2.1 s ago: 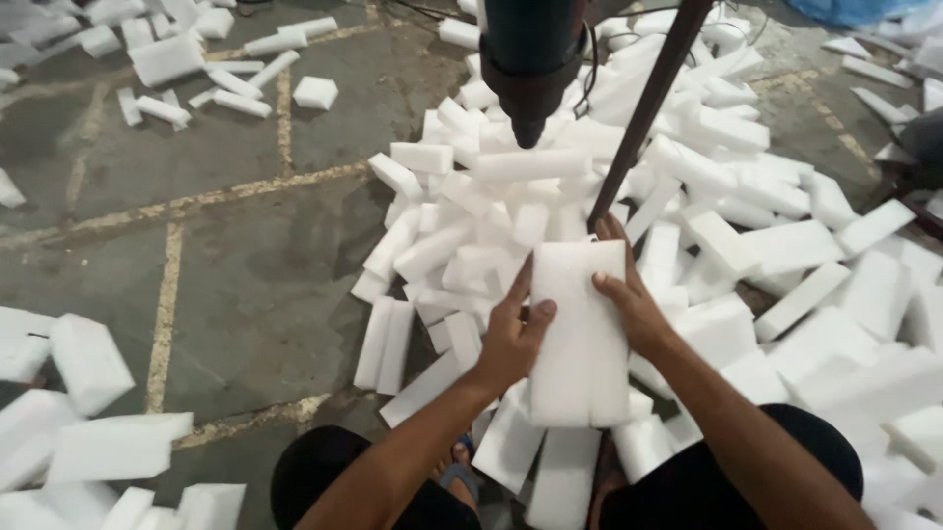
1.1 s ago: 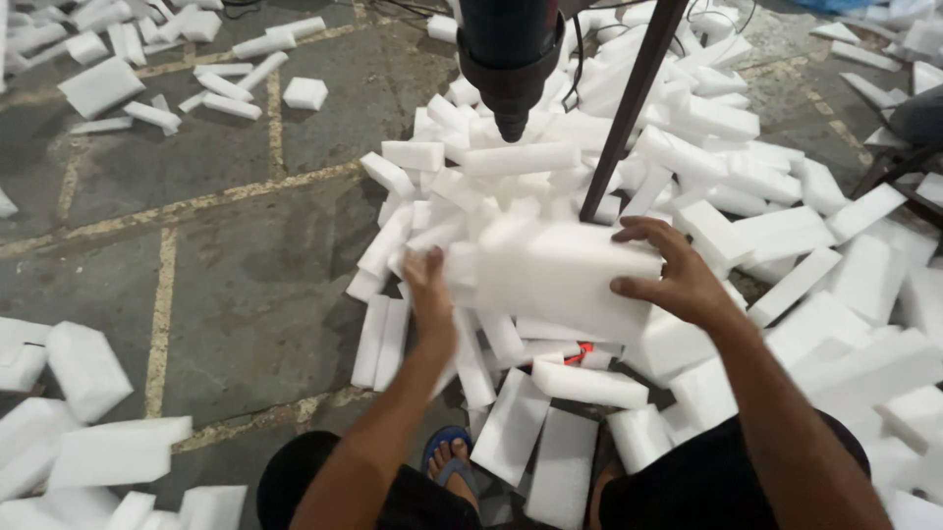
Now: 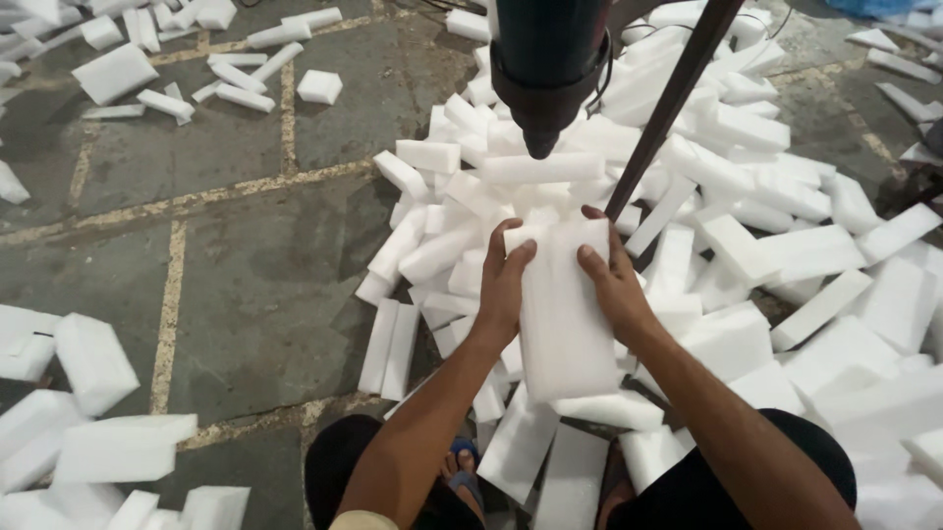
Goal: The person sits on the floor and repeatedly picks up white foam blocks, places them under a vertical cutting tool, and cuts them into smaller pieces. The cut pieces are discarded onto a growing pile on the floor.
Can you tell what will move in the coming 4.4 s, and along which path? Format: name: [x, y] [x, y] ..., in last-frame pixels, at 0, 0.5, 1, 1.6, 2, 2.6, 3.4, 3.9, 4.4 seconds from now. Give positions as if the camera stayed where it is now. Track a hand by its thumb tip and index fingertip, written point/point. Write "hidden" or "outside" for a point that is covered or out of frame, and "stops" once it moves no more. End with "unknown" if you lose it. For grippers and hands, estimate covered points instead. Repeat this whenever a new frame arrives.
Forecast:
white foam block: [564, 311] [564, 238] [562, 291] [582, 344] [601, 380] hidden hidden hidden hidden
white foam strip: hidden hidden hidden hidden hidden [583, 284] [583, 284] [597, 252] [593, 294]
left hand: [530, 247]/[524, 222] [512, 163]/[520, 140] [548, 250]/[517, 202] [578, 336]/[567, 288] [554, 357]/[551, 291] [512, 282]/[504, 234] [463, 305]/[453, 263] [571, 294]/[564, 237] [594, 285]/[565, 239]
right hand: [581, 250]/[585, 211] [590, 158]/[585, 128] [570, 244]/[580, 195] [599, 335]/[604, 275] [589, 344]/[579, 279] [628, 317]/[627, 255] outside/[923, 500] outside outside

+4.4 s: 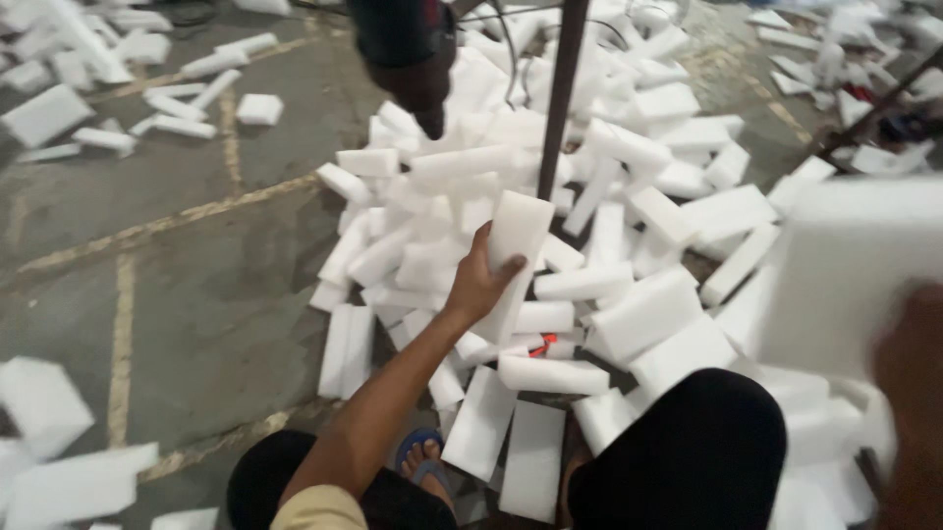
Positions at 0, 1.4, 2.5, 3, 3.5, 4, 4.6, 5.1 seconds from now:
white foam strip: [511, 262] [447, 301] [431, 259] [416, 188] [420, 186] [444, 261] [466, 321] [517, 346]
thick white foam block: [852, 277] [528, 294] [521, 265] [506, 205] [499, 199] [500, 251] [529, 299] [560, 323]
left hand: [523, 259]/[495, 222] [471, 303]/[428, 253] [442, 238]/[413, 205] [414, 157]/[395, 133] [417, 154]/[391, 134] [445, 225]/[408, 196] [480, 313]/[436, 264] [497, 359]/[461, 269]
right hand: [869, 316]/[880, 291] [531, 305]/[544, 234] [526, 248]/[526, 222] [512, 168]/[500, 174] [495, 160]/[489, 156] [499, 248]/[502, 192] [527, 322]/[542, 239] [540, 357]/[497, 295]

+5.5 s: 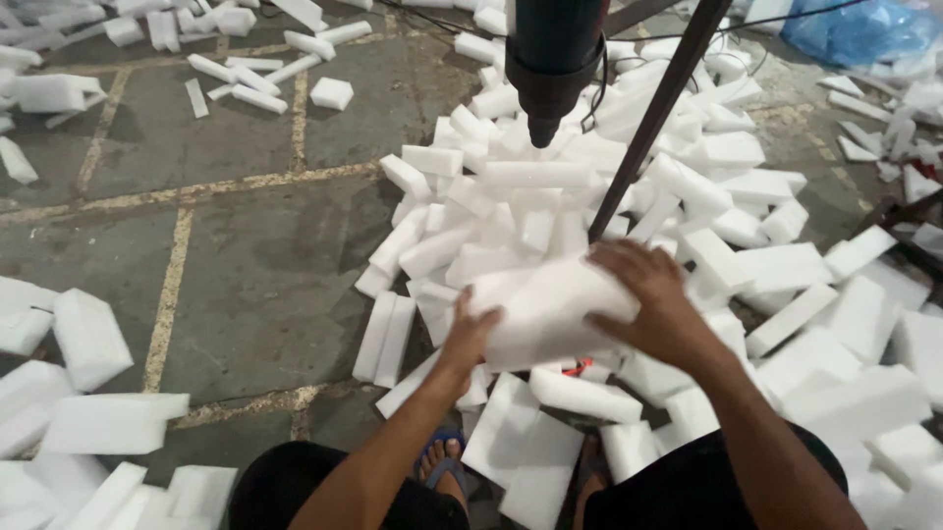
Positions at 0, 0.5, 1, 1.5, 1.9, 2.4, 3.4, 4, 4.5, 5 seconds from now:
white foam strip: [548, 324] [575, 317] [547, 345] [537, 316] [539, 270] [539, 251] [565, 320] [324, 203] hidden hidden
thick white foam block: [554, 297] [601, 310] [579, 343] [579, 313] [581, 268] [575, 249] [581, 310] [352, 195] hidden hidden
left hand: [499, 313]/[471, 291] [530, 320]/[488, 287] [543, 295]/[531, 261] [528, 242]/[530, 234] [528, 196]/[539, 193] [523, 172]/[519, 147] [562, 337]/[560, 277] [197, 292]/[161, 236] [351, 245]/[309, 216] [478, 371]/[429, 339]
right hand: [589, 323]/[588, 255] [597, 288]/[612, 247] [573, 300]/[591, 244] [583, 262]/[590, 222] [589, 210]/[590, 181] [576, 187]/[581, 156] [576, 342]/[589, 283] [592, 272]/[584, 220] [631, 287]/[629, 230] [857, 510]/[871, 494]

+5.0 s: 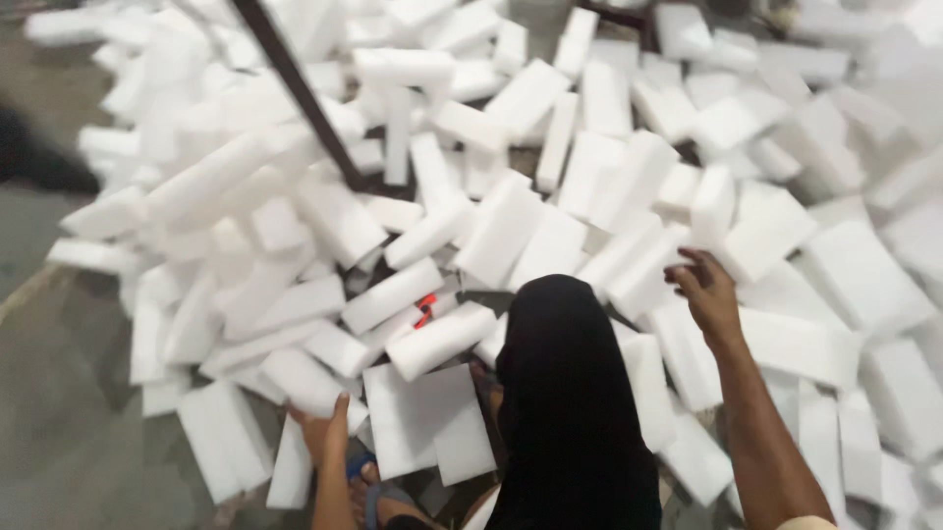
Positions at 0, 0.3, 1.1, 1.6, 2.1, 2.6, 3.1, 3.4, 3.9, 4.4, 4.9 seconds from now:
white foam strip: [309, 386] [275, 385] [303, 345] [238, 385] [229, 379] [222, 379] [201, 348] [150, 306] [115, 259] [206, 327] [302, 379]
thick white foam block: [648, 275] [648, 275] [668, 173] [345, 288] [350, 292] [347, 295] [339, 265] [318, 223] [296, 199] [303, 264] [375, 312]
left hand: [346, 384]/[278, 394] [284, 393]/[248, 396] [310, 329]/[254, 274] [267, 342]/[194, 301] [273, 335]/[199, 301] [264, 331]/[198, 302] [227, 303]/[183, 275] [172, 262]/[133, 234] [120, 211]/[87, 188] [219, 286]/[159, 257] [328, 344]/[258, 306]
right hand: [672, 268]/[674, 246] [651, 272]/[689, 263] [682, 168]/[692, 146] [330, 291]/[317, 218] [342, 298]/[324, 230] [344, 301]/[320, 229] [327, 263]/[324, 214] [304, 202]/[303, 200] [255, 161]/[263, 179] [303, 258]/[275, 196] [337, 274]/[313, 209]

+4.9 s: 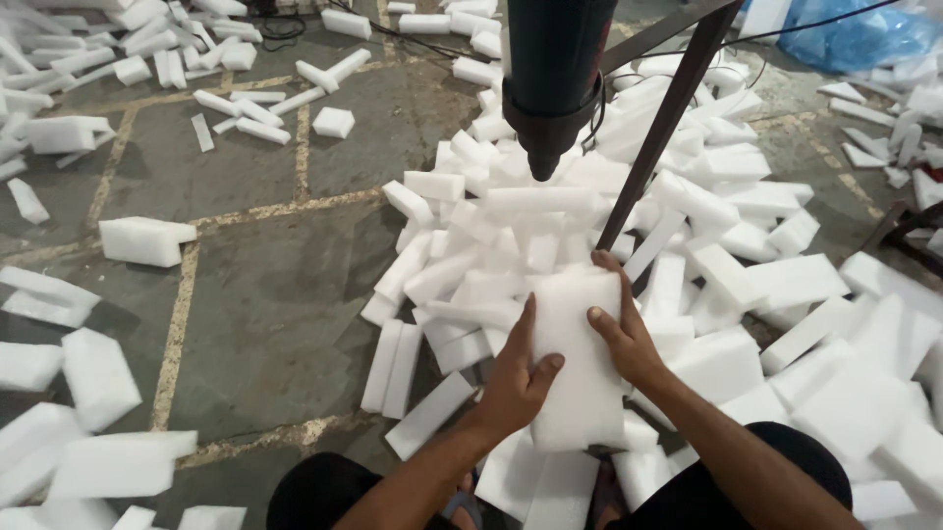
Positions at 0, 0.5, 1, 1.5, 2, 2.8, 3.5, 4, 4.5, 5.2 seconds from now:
white foam strip: [560, 362] [535, 406] [555, 285] [544, 367] [537, 377] [539, 306] [545, 304] [558, 351] [463, 353] hidden
thick white foam block: [594, 358] [563, 400] [563, 271] [579, 367] [573, 376] [580, 300] [579, 302] [583, 344] [481, 332] hidden
left hand: [557, 354]/[529, 296] [529, 347]/[509, 300] [509, 332]/[490, 317] [516, 328]/[500, 293] [542, 330]/[519, 292] [523, 240]/[518, 228] [548, 244]/[507, 203] [565, 357]/[551, 286] [399, 306]/[354, 253] [530, 379]/[516, 335]
right hand: [589, 312]/[599, 259] [548, 337]/[541, 315] [608, 290]/[613, 272] [591, 332]/[600, 267] [568, 324]/[572, 293] [581, 237]/[577, 219] [572, 251]/[573, 228] [599, 348]/[588, 307] [590, 325]/[581, 275] [779, 352]/[796, 317]

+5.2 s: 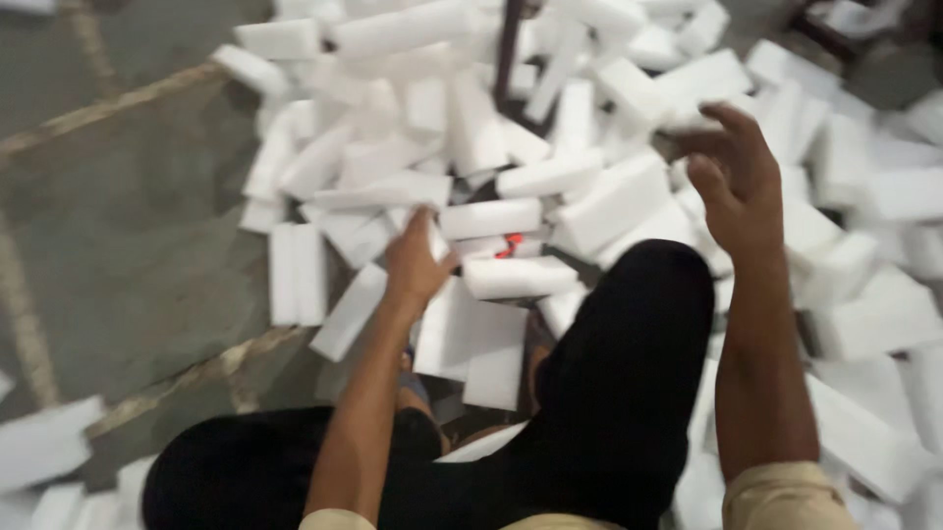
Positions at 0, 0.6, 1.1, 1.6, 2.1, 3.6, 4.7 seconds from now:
white foam slab: [519, 277] [516, 226] [549, 117] hidden hidden hidden hidden
thick white foam block: hidden [736, 298] [573, 106] [543, 192] [521, 151] [486, 191] [476, 137]
white foam strip: hidden [423, 235] [423, 235] [418, 227] [456, 246] [417, 217] [390, 149]
left hand: [447, 251]/[422, 210] [492, 259]/[482, 241] [596, 203]/[551, 151] [455, 226]/[407, 217] [454, 268]/[442, 240] [421, 224]/[367, 167] [370, 111]/[324, 67]
right hand: [684, 165]/[700, 121] [676, 325]/[698, 309] [564, 157]/[603, 36] [525, 223]/[531, 140] [504, 167]/[526, 93] [485, 226]/[495, 142] [490, 109]/[468, 126]

